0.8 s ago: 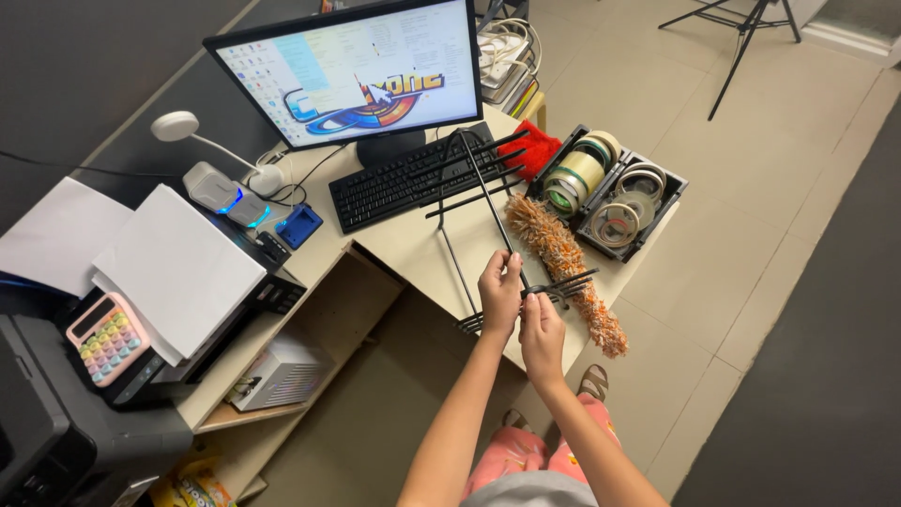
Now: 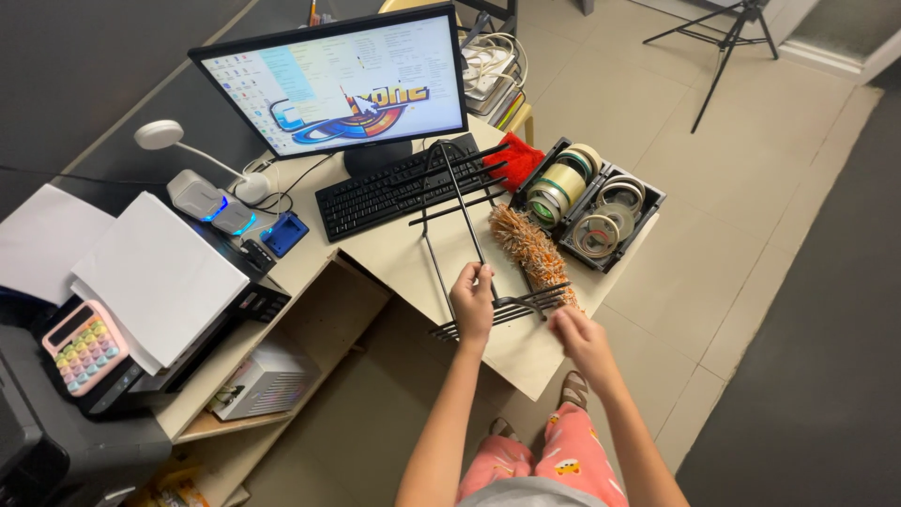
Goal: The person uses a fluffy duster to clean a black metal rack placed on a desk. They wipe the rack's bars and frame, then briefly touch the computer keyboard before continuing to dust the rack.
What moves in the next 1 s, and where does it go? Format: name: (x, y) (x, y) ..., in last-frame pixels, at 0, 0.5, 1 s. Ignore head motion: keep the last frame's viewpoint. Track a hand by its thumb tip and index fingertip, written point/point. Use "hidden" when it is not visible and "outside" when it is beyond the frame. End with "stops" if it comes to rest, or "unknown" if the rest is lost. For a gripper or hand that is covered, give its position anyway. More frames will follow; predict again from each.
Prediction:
black metal rack: (472, 239) (499, 221) (500, 220)
fluffy orange-brown duster: (542, 263) (568, 248) (609, 215)
left hand: (486, 265)/(493, 276) (503, 258)/(510, 269) (505, 249)/(516, 258)
right hand: (559, 315)/(551, 329) (591, 298)/(595, 277) (634, 274)/(636, 243)

